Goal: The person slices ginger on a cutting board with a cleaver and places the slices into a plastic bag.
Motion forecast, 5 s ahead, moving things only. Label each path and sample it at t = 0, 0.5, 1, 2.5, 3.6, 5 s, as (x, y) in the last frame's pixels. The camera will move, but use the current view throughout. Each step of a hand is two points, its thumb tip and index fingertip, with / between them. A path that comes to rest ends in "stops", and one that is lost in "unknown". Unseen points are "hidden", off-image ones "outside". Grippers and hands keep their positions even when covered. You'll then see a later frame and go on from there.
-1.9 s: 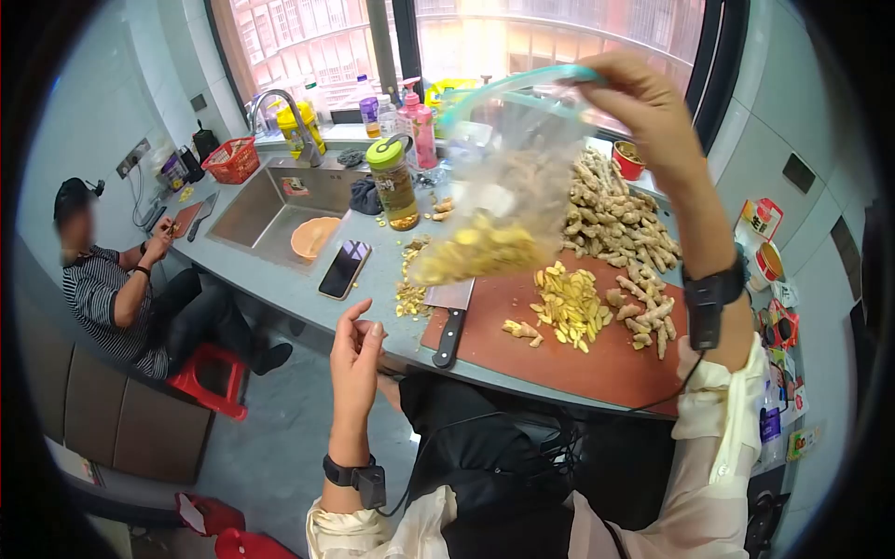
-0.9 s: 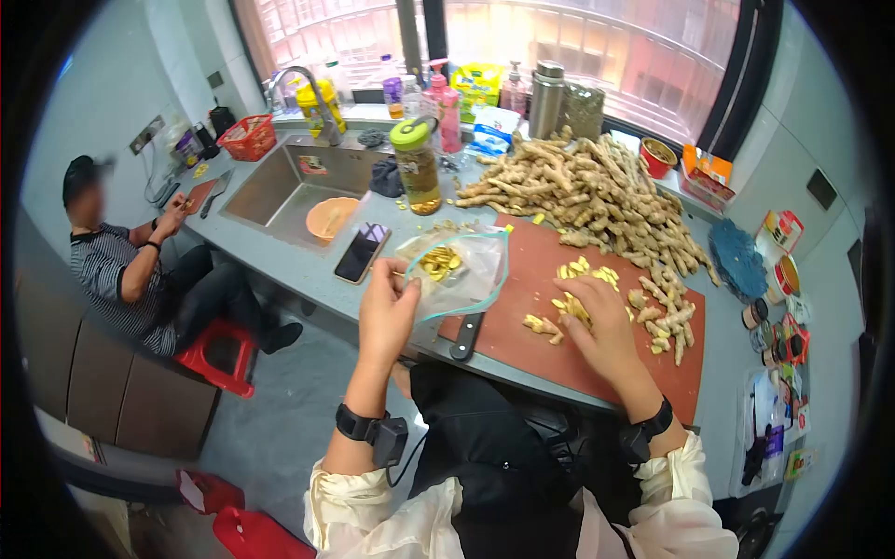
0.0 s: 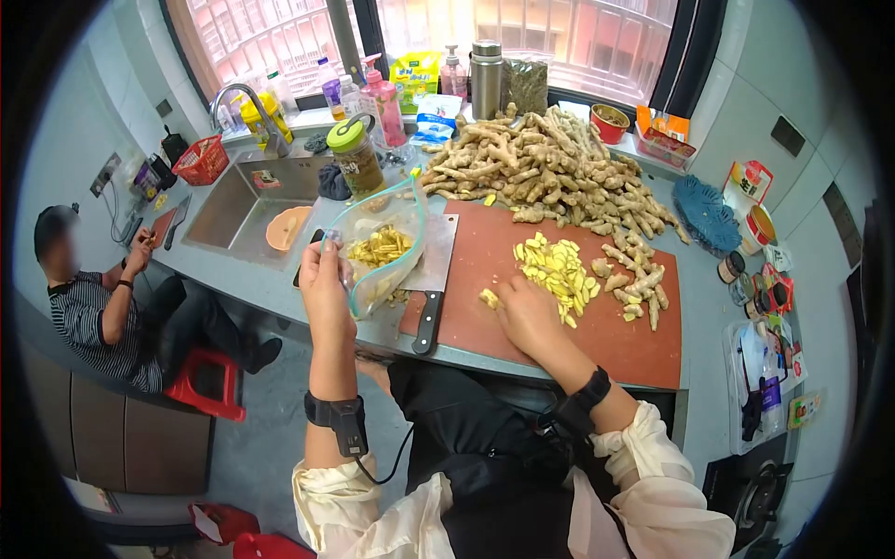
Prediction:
clear zip plastic bag: (379, 249) (381, 248) (414, 265) (426, 275) (407, 274) (434, 278)
black-handled cleaver: (435, 266) (429, 263) (538, 272) (596, 326) (508, 267) (637, 278)
left hand: (328, 240)/(337, 245) (335, 246)/(345, 253) (378, 259)/(387, 266) (412, 267)/(411, 273) (421, 264)/(419, 272) (416, 271)/(414, 279)
right hand: (502, 308)/(500, 289) (415, 329)/(425, 310) (567, 356)/(573, 313) (598, 406)/(616, 357) (585, 358)/(577, 296) (652, 357)/(656, 312)

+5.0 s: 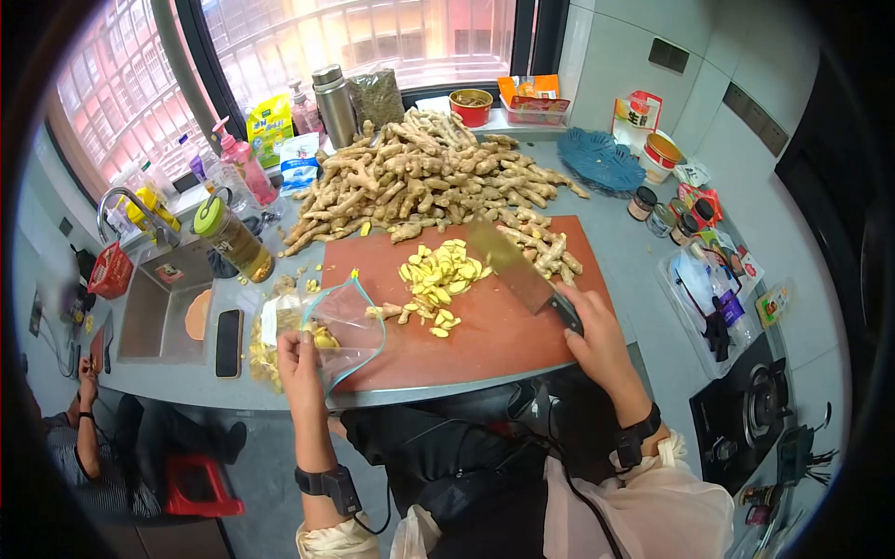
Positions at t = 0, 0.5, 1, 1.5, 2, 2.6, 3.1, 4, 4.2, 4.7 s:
clear zip plastic bag: (324, 333) (324, 331) (324, 332) (322, 332) (324, 333) (321, 335) (320, 333) (306, 333) (287, 341) (299, 338)
black-handled cleaver: (515, 271) (521, 274) (525, 274) (524, 273) (526, 284) (507, 279) (489, 291) (452, 316) (388, 339) (340, 330)
pile of yellow ginger slices: (441, 278) (441, 278) (441, 278) (441, 278) (441, 278) (435, 282) (433, 283) (391, 308) (339, 339) (367, 300)
right hand: (575, 334)/(561, 289) (575, 335)/(560, 292) (580, 333)/(567, 289) (580, 333)/(570, 288) (572, 358)/(571, 309) (560, 346)/(554, 298) (522, 363)/(527, 318) (528, 375)/(512, 317) (482, 378)/(454, 326) (443, 363)/(396, 321)

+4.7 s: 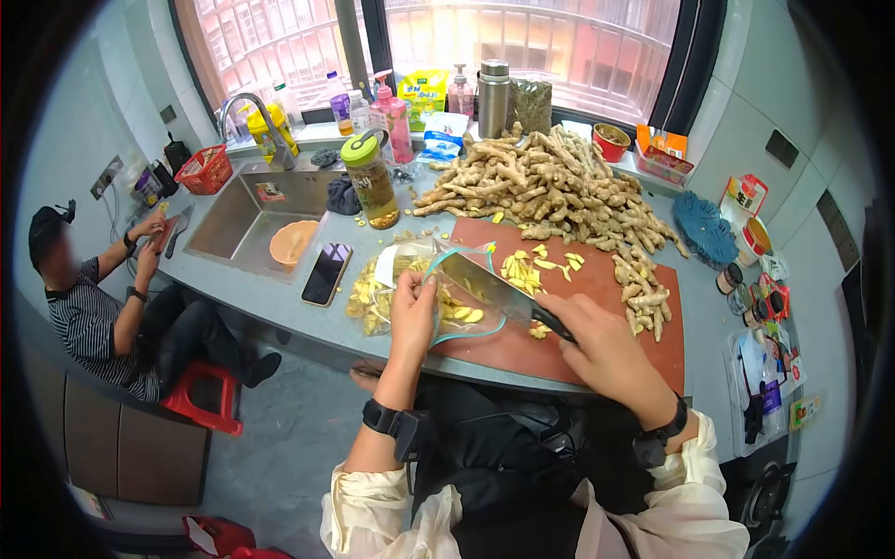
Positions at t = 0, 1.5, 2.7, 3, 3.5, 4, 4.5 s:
black-handled cleaver: (489, 291) (569, 278) (544, 288) (571, 266) (565, 249) (561, 264) (580, 272)
pile of yellow ginger slices: (526, 273) (536, 286) (546, 281) stops
left hand: (432, 275)/(430, 282) (417, 288)/(417, 292) (404, 282)/(404, 290) (404, 284)/(403, 289) (403, 283)/(404, 292) (405, 284)/(407, 291) (421, 287)/(422, 293)
right hand: (569, 347)/(546, 298) (633, 324)/(621, 294) (591, 350)/(589, 305) (626, 332)/(626, 285) (624, 289)/(612, 259) (626, 299)/(615, 273) (632, 327)/(629, 294)

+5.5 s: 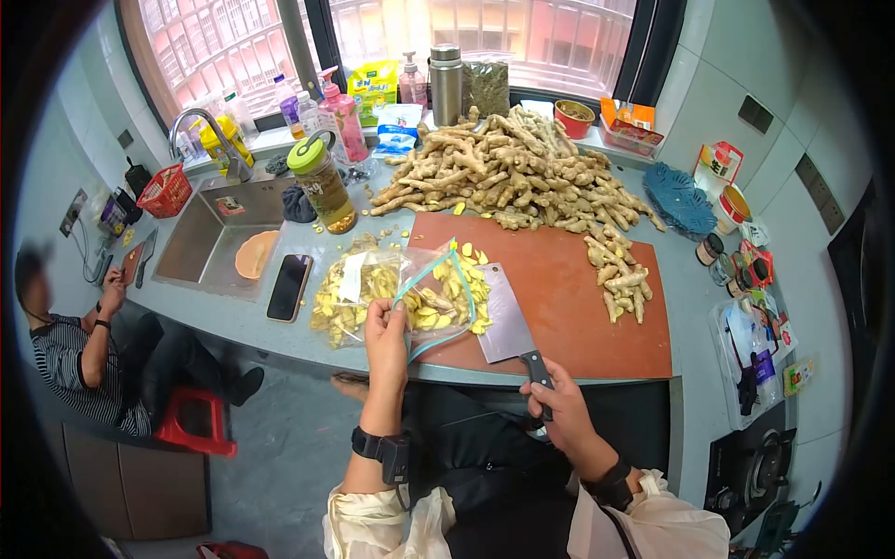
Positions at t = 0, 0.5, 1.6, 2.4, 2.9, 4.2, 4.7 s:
black-handled cleaver: (503, 319) (531, 296) (507, 237) (497, 254) (484, 286) (513, 223) (514, 267)
pile of yellow ginger slices: (467, 286) (482, 271) (458, 279) (458, 279) (457, 282) (492, 277) (496, 290)
left hand: (399, 302)/(400, 305) (402, 283)/(402, 289) (389, 287)/(387, 289) (349, 273)/(355, 275) (337, 280)/(345, 283) (371, 284)/(374, 284) (366, 286)/(371, 289)
right hand: (533, 387)/(533, 359) (587, 369)/(579, 335) (569, 281)/(562, 250) (564, 312)/(556, 279) (541, 345)/(534, 311) (572, 264)/(561, 231) (595, 290)/(577, 265)

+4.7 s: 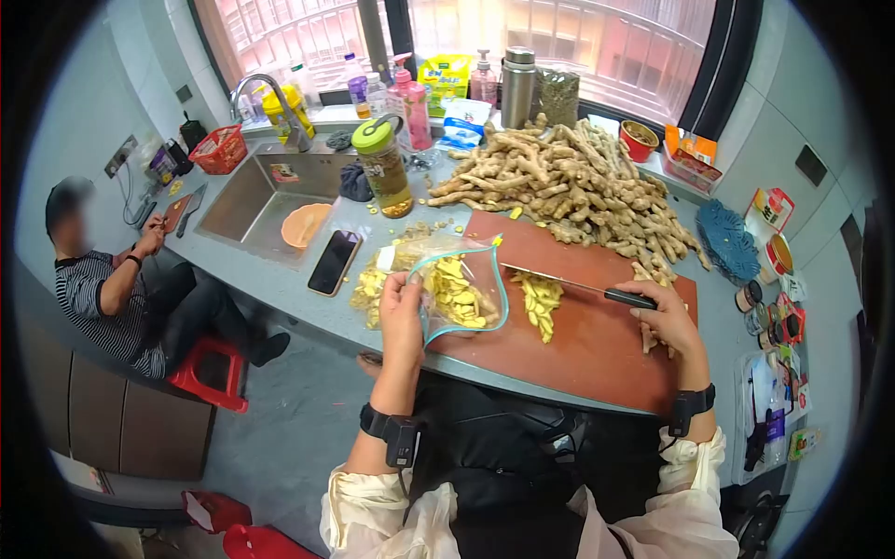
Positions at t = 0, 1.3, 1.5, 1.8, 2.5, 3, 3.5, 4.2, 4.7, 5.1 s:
black-handled cleaver: (562, 281) (538, 325) (544, 326) (573, 319) (503, 285) (508, 289) (510, 301) (586, 296) (529, 299) (532, 308)
pile of yellow ginger slices: (540, 300) (514, 305) (519, 305) (550, 298) (485, 292) hidden hidden (485, 290) stops
left hand: (414, 275)/(419, 278) (496, 302)/(496, 286) (493, 301)/(494, 285) (485, 294)/(489, 276) (473, 291)/(469, 270) (491, 287)/(485, 283) (489, 281)/(483, 278) (466, 278)/(464, 272) (458, 276)/(460, 272) (455, 279)/(459, 273)
right hand: (635, 318)/(623, 289) (556, 399)/(560, 373) (571, 396)/(568, 375) (611, 390)/(604, 369) (551, 363)/(551, 313) (545, 378)/(546, 329) (557, 392)/(555, 343) (610, 365)/(614, 339) (559, 372)/(561, 342) (578, 368)/(567, 346)

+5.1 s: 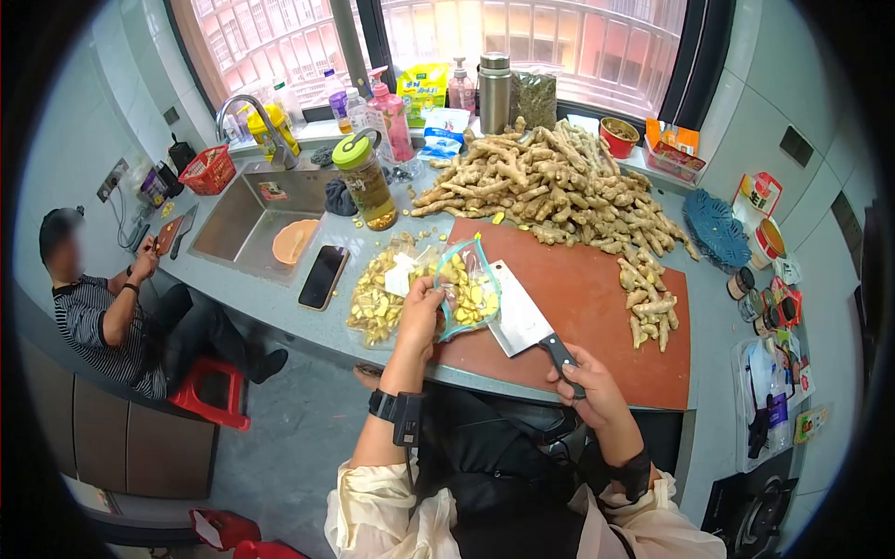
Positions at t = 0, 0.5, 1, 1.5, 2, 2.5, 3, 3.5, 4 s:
clear zip plastic bag: (422, 286) (420, 291) (406, 293) (408, 290) (427, 282) (420, 282) (412, 292) (404, 294) (404, 294)
black-handled cleaver: (516, 310) (534, 283) (497, 294) (501, 308) (549, 293) (518, 304) (518, 304) (513, 309) (511, 310)
pile of yellow ginger slices: (473, 291) (471, 293) (464, 289) (456, 285) (446, 280) (441, 285) (456, 296) stops
left hand: (440, 286)/(443, 280) (445, 282)/(446, 283) (463, 278)/(459, 281) (464, 281)/(457, 278) (387, 239)/(384, 239) (365, 258)/(367, 256) (430, 278)/(443, 277) (438, 286)/(447, 288) (444, 303)/(440, 298)
right hand: (565, 367)/(555, 346) (590, 362)/(588, 327) (549, 382)/(550, 337) (557, 395)/(557, 353) (597, 363)/(595, 330) (573, 362)/(565, 338) (577, 356)/(572, 330) (574, 358)/(568, 338) (569, 364)/(566, 339)

